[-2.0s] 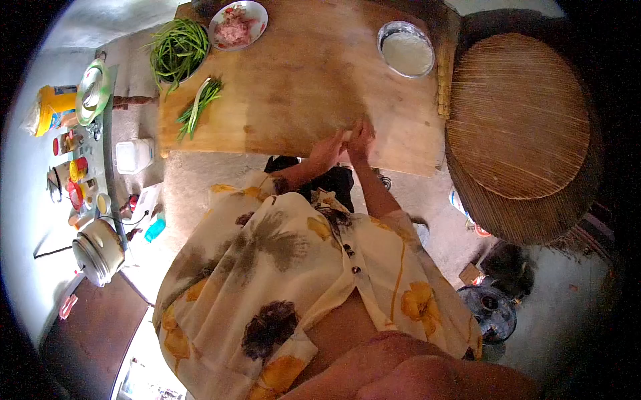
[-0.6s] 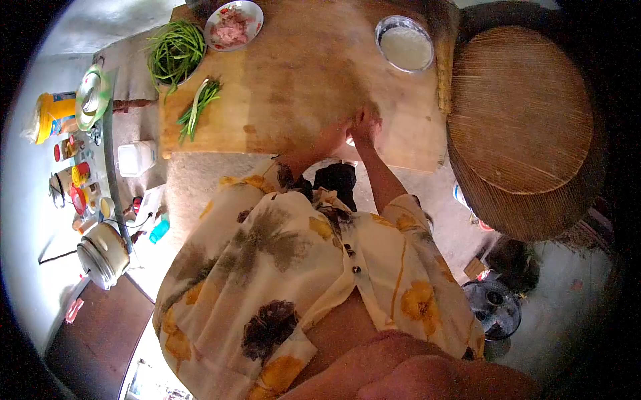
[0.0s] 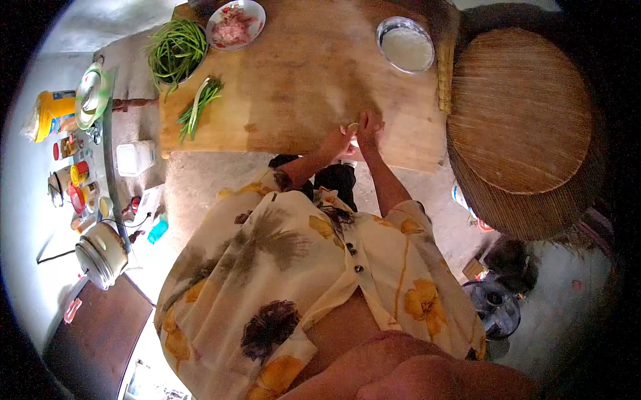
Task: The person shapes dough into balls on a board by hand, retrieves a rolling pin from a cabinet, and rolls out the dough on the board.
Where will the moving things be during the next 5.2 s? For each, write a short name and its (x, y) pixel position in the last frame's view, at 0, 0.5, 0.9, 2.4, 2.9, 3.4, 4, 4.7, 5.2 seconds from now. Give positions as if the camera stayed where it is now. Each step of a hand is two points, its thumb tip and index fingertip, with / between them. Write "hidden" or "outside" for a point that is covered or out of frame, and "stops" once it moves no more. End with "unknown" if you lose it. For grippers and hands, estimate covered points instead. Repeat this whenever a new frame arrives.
white dough ball: (355, 134) (353, 137) (359, 141) (350, 133) (346, 138) (346, 145) (347, 140) (351, 139) (353, 145)
left hand: (355, 135)/(352, 139) (352, 141)/(349, 133) (361, 146)/(362, 133) (344, 138)/(341, 133) (346, 149)/(342, 142) (349, 146)/(345, 132) (345, 148)/(340, 137) (349, 146)/(348, 131) (350, 154)/(351, 143)
right hand: (362, 113)/(364, 111) (360, 114)/(364, 116) (371, 121)/(365, 123) (355, 114)/(361, 105) (356, 118)/(360, 120) (353, 124)/(356, 123) (357, 123)/(357, 120) (357, 113)/(362, 116) (363, 125)/(366, 125)

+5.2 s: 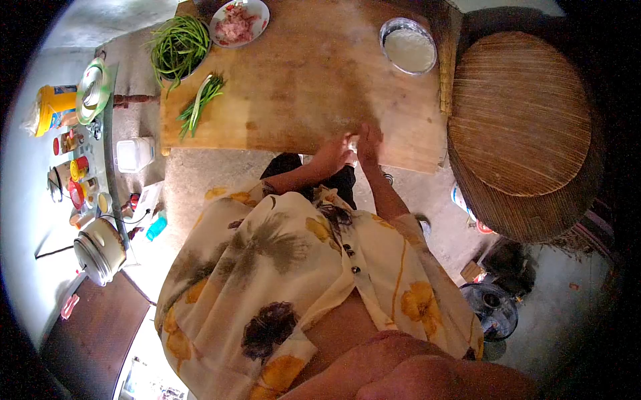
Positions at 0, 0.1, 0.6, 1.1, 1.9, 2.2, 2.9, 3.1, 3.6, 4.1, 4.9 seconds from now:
left hand: (351, 154)/(351, 143) (350, 144)/(347, 140) (346, 150)/(343, 135) (348, 153)/(351, 140) (348, 148)/(343, 133) (350, 131)/(349, 116) (351, 136)/(345, 130) (352, 145)/(348, 136) (353, 145)/(352, 131) (354, 136)/(346, 129) (351, 135)/(347, 132)
right hand: (364, 125)/(367, 125) (361, 115)/(365, 115) (354, 126)/(357, 126) (358, 123)/(357, 126) (353, 123)/(354, 128) (355, 109)/(352, 116) (362, 112)/(361, 114) (358, 117)/(360, 122) (355, 129)/(364, 118) (366, 115)/(362, 117) (362, 119)/(365, 117)

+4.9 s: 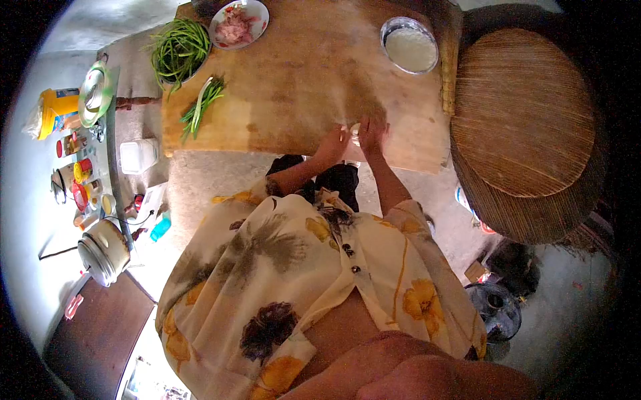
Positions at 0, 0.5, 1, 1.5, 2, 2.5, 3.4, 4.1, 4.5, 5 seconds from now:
left hand: (353, 136)/(349, 133) (356, 148)/(360, 131) (358, 146)/(359, 135) (361, 135)/(360, 128) (360, 140)/(362, 129) (358, 135)/(358, 127) (346, 142)/(350, 134) (338, 135)/(341, 128) (341, 140)/(343, 130) (345, 133)/(345, 128)
right hand: (363, 120)/(367, 118) (363, 129)/(364, 128) (365, 121)/(367, 114) (377, 119)/(378, 109) (372, 115)/(379, 105) (370, 111)/(373, 102) (361, 120)/(363, 108) (354, 109)/(357, 98) (348, 119)/(352, 106) (349, 120)/(356, 108)

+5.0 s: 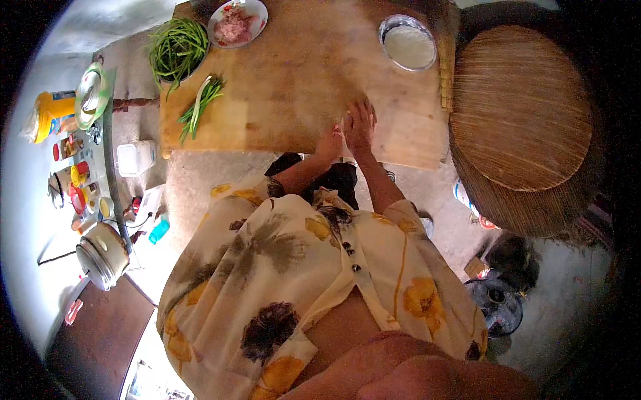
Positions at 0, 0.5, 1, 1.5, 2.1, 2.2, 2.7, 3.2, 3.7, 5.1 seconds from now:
white dough ball: (348, 128) (350, 123) (355, 137) (360, 132) (366, 139) (365, 140) (364, 151) (378, 120) (373, 135) (382, 138)
left hand: (346, 130)/(345, 125) (334, 118)/(341, 123) (334, 117)/(338, 120) (354, 131)/(351, 126) (360, 144)/(356, 149) (360, 145)/(354, 149) (357, 153)/(350, 142) (365, 120)/(363, 114) (361, 136)/(359, 135) (394, 142)/(396, 129)
right hand: (350, 117)/(356, 105) (370, 111)/(368, 111) (379, 125)/(374, 121) (371, 137)/(372, 132) (376, 139)/(380, 134) (377, 138)/(380, 133) (372, 152)/(377, 146) (388, 128)/(391, 122) (384, 141)/(386, 137) (405, 148)/(398, 147)

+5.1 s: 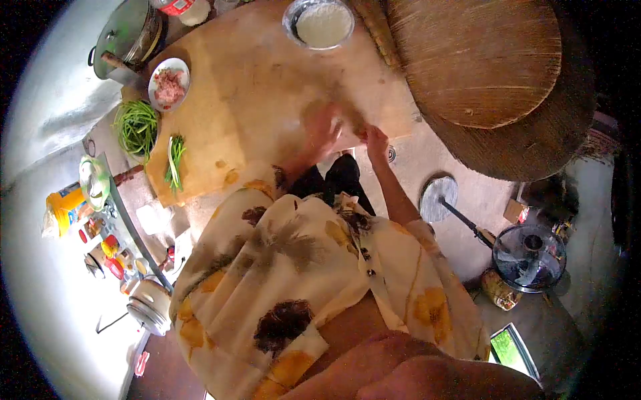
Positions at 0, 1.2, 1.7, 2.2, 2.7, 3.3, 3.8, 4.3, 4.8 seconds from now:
white dough ball: (329, 130) (317, 112) (318, 115) (320, 119) (318, 114) (308, 107) (303, 107) stops
left hand: (344, 128)/(341, 114) (342, 118)/(342, 96) (333, 119)/(328, 95) (339, 125)/(342, 102) (319, 114)/(314, 102) (325, 102)/(321, 80) (322, 104)/(315, 78) (317, 120)/(306, 85) (304, 127)/(302, 93)
right hand: (367, 125)/(362, 126) (366, 103)/(357, 111) (367, 105)/(358, 116) (366, 103)/(358, 111) (361, 107)/(353, 113) (352, 107)/(346, 111) (362, 97)/(357, 106) (357, 102)/(353, 108) (322, 110)/(319, 112)

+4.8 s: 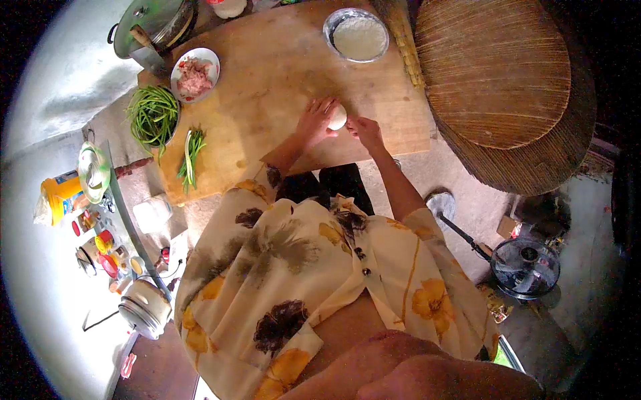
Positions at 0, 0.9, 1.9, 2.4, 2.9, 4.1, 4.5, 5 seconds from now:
white dough ball: (334, 117) (336, 136) (335, 143) (335, 147) (334, 140) (334, 136) (334, 144) (331, 147)
left hand: (334, 134)/(338, 102) (338, 150)/(332, 119) (335, 160)/(326, 141) (343, 164)/(331, 139) (326, 149)/(326, 129) (333, 134)/(330, 123) (337, 153)/(337, 131) (336, 152)/(331, 140)
right hand: (352, 120)/(348, 122) (333, 131)/(338, 129) (328, 155)/(330, 126) (329, 161)/(333, 141) (330, 144)/(331, 126) (330, 149)/(336, 126) (333, 155)/(342, 141) (327, 159)/(333, 145)

